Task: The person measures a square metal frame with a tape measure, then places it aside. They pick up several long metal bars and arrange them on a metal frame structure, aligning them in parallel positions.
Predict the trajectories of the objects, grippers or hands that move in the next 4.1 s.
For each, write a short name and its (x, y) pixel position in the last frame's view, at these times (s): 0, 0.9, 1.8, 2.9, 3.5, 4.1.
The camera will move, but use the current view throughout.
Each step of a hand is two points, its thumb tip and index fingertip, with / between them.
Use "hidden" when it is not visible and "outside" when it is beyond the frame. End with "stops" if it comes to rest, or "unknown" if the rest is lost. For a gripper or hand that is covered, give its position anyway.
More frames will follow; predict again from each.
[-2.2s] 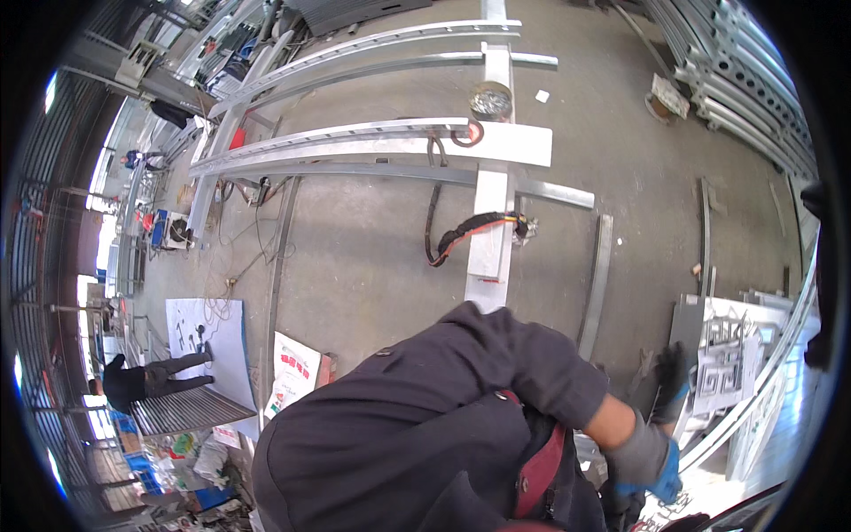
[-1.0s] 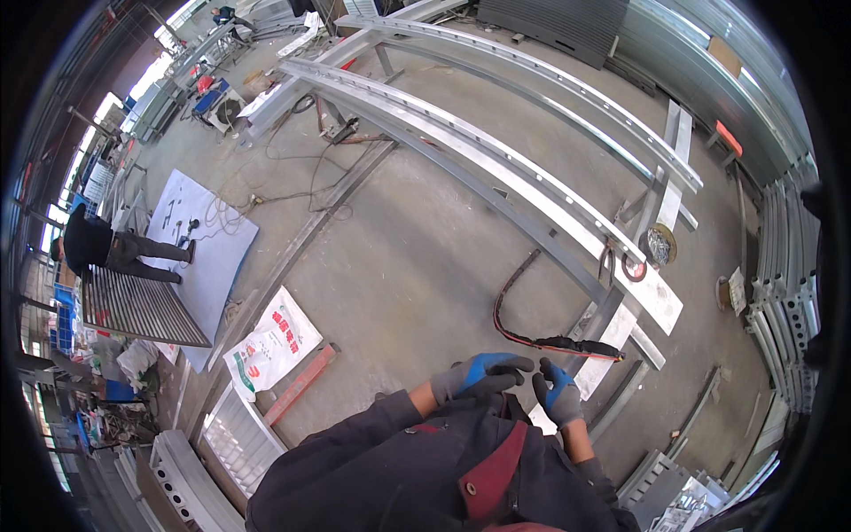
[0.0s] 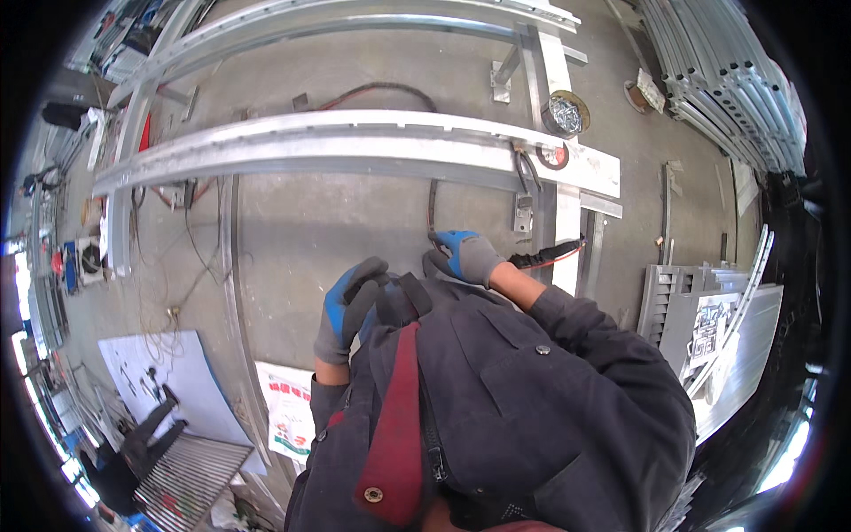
round tin of screws: (565, 114) (565, 114) (565, 114) (565, 114) (566, 114) (492, 119)
pliers: (524, 162) (524, 162) (524, 162) (561, 280) hidden hidden
long perforated metal rail: (312, 122) (312, 122) (363, 127) (418, 125) (232, 97) (232, 97)
left hand: (371, 287)/(375, 264) (400, 191)/(412, 177) (420, 137)/(422, 122) (485, 147)/(492, 130) (430, 173)/(434, 164) (410, 175)/(415, 175)
right hand: (436, 254)/(436, 236) (448, 255)/(458, 253) (512, 183)/(543, 178) (542, 283)/(558, 299) (585, 132)/(589, 139) (514, 155)/(523, 160)

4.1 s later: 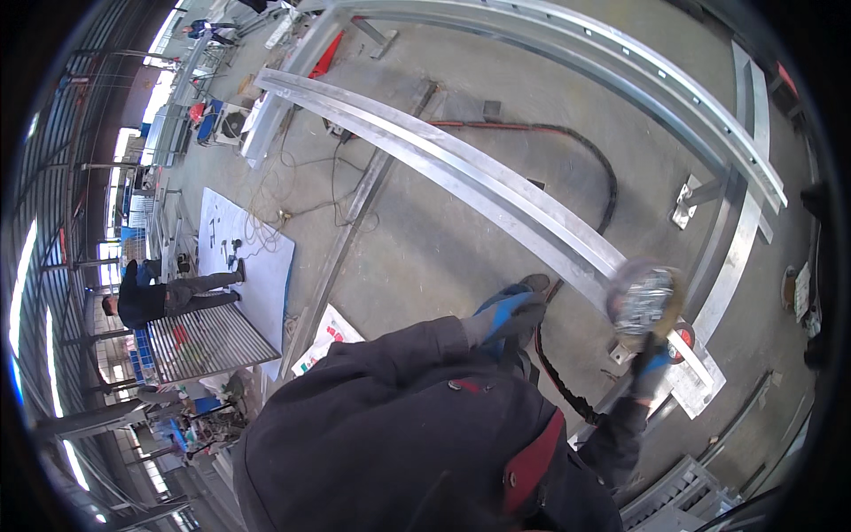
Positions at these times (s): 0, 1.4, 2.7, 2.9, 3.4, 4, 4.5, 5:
round tin of screws: (645, 301) (296, 248) (229, 145) (254, 135) (300, 134) (294, 127) (294, 127) hidden
left hand: (534, 307)/(543, 302) (273, 274)/(275, 266) (220, 194)/(224, 195) (229, 196)/(233, 197) (239, 211)/(243, 213) (229, 195)/(233, 191) (198, 178)/(203, 173) (218, 206)/(223, 206)
right hand: (641, 337)/(645, 344) (320, 250)/(330, 260) (242, 147)/(242, 150) (268, 138)/(267, 139) (312, 139)/(312, 141) (259, 169)/(262, 174) (234, 191)/(241, 188) (242, 229)/(253, 229)

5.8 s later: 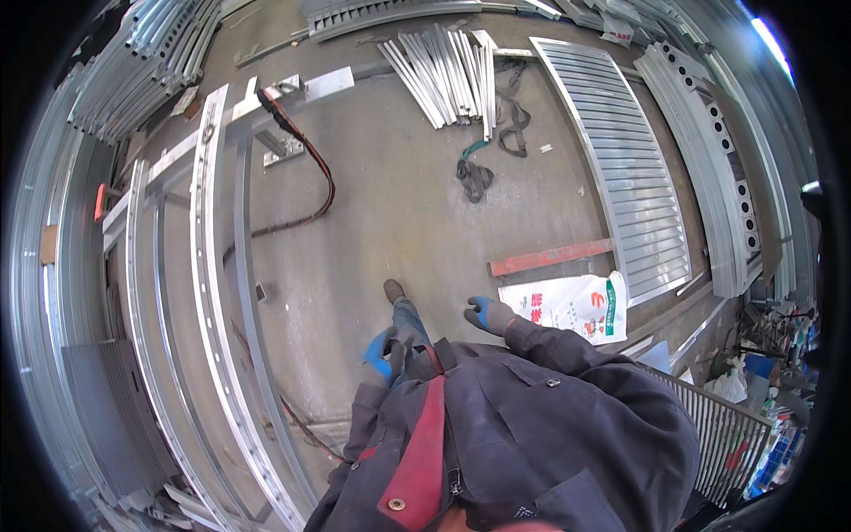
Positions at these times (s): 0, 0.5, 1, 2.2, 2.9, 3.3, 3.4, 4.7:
square metal bar: hidden hidden hidden (458, 75) (311, 54) (204, 139) (181, 156) (218, 105)
square metal bar: hidden hidden hidden (453, 76) (309, 59) (208, 145) (187, 163) (174, 190)
square metal bar: hidden hidden hidden (455, 76) (311, 57) (206, 143) (185, 160) (176, 188)
left hand: (398, 346)/(392, 328) (391, 186)/(387, 185) (404, 123)/(398, 118) (397, 118)/(396, 117) (344, 27)/(350, 37) (263, 84)/(261, 94) (251, 97)/(247, 107) (193, 184)/(194, 193)
right hand: (466, 312)/(472, 299) (492, 275)/(504, 283) (481, 147)/(497, 150) (454, 95)/(464, 95) (454, 63)/(442, 61) (340, 67)/(330, 85) (318, 76)/(307, 95) (268, 74)/(274, 74)

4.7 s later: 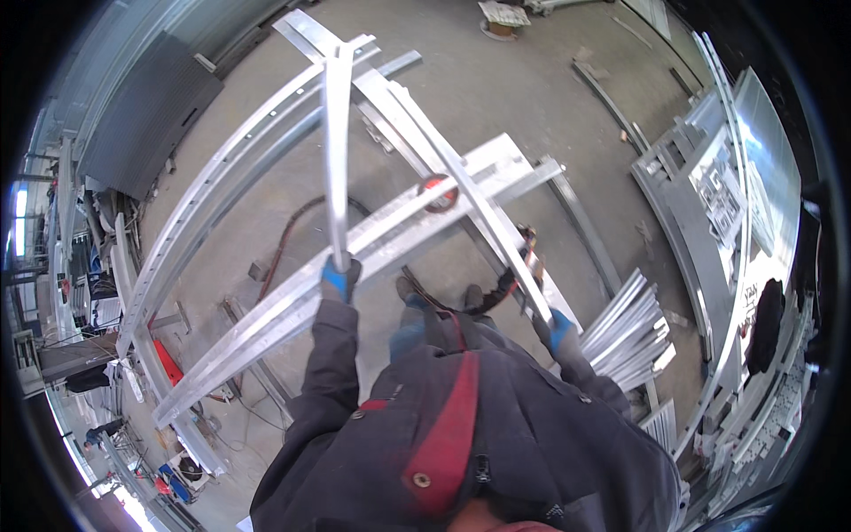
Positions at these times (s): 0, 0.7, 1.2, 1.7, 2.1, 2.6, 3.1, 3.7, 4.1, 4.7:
square metal bar: (485, 213) (505, 198) (521, 174) (550, 211) (587, 242) (616, 255) (382, 372) (281, 364) (262, 356) (470, 180)
square metal bar: (336, 219) (355, 215) (297, 236) (305, 297) (327, 338) (409, 387) (352, 407) (271, 386) (250, 385) (273, 200)
square metal bar: (342, 219) (358, 215) (304, 232) (312, 281) (333, 326) (418, 369) (347, 393) (266, 374) (248, 374) (280, 197)
left hand: (354, 259)/(347, 259) (363, 241)/(351, 237) (348, 280)/(339, 274) (388, 321)/(369, 302) (395, 341)/(375, 329) (488, 375)/(470, 360) (405, 395)/(389, 354) (298, 376)/(290, 349) (286, 358)/(275, 340) (316, 219)/(311, 214)
right hand: (535, 321)/(541, 311) (523, 325)/(530, 328) (550, 288)/(554, 284) (572, 351)/(576, 342) (587, 386)/(587, 380) (617, 370)/(617, 363) (516, 397)/(513, 370) (418, 376)/(406, 346) (405, 342)/(390, 312) (496, 267)/(506, 239)

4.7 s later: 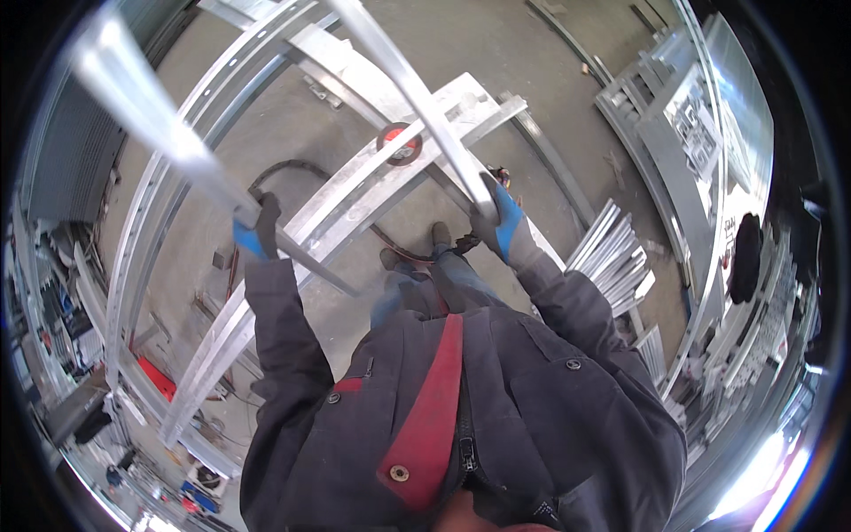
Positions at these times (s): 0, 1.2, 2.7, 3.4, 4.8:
square metal bar: (439, 126) (533, 227) (504, 224) (503, 222) (487, 221)
square metal bar: (219, 189) (334, 160) (332, 160) (374, 128) (374, 130)
square metal bar: (226, 184) (339, 161) (338, 163) (379, 131) (378, 133)
left hand: (271, 199)/(264, 194) (354, 173)/(334, 169) (352, 179)/(335, 171) (390, 146)/(374, 135) (386, 149)/(365, 141)
right hand: (479, 219)/(485, 187) (577, 283)/(583, 265) (545, 268)/(547, 260) (538, 269)/(538, 255) (520, 261)/(522, 257)

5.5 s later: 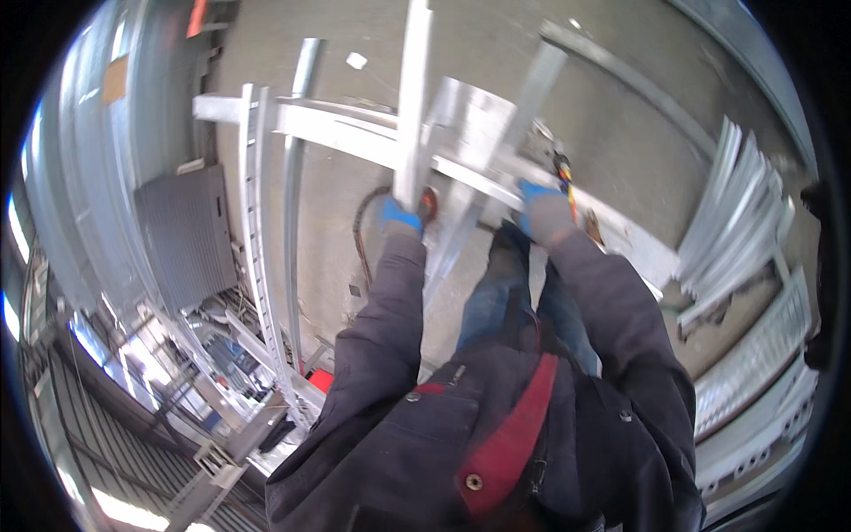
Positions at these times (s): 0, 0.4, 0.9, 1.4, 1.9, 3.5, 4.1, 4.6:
square metal bar: (479, 180) (443, 162) (431, 141) (405, 135) (375, 127) (386, 134) stops
square metal bar: (406, 180) (414, 178) (436, 183) (427, 181) (414, 180) (281, 386) (511, 237) (540, 292)
square metal bar: (415, 180) (424, 179) (445, 185) (438, 184) (423, 182) (260, 386) (336, 271) (384, 198)
left hand: (426, 205)/(397, 195) (427, 205)/(400, 191) (445, 213)/(424, 204) (439, 205)/(418, 197) (423, 201)/(402, 193) (259, 405)/(259, 356) (354, 276)/(356, 269) (401, 204)/(399, 194)
right hand: (516, 211)/(523, 192) (581, 244)/(580, 221) (474, 187)/(471, 158) (514, 205)/(526, 190) (480, 190)/(499, 175) (402, 387)/(385, 358) (567, 353)/(579, 331) (591, 368)/(602, 342)

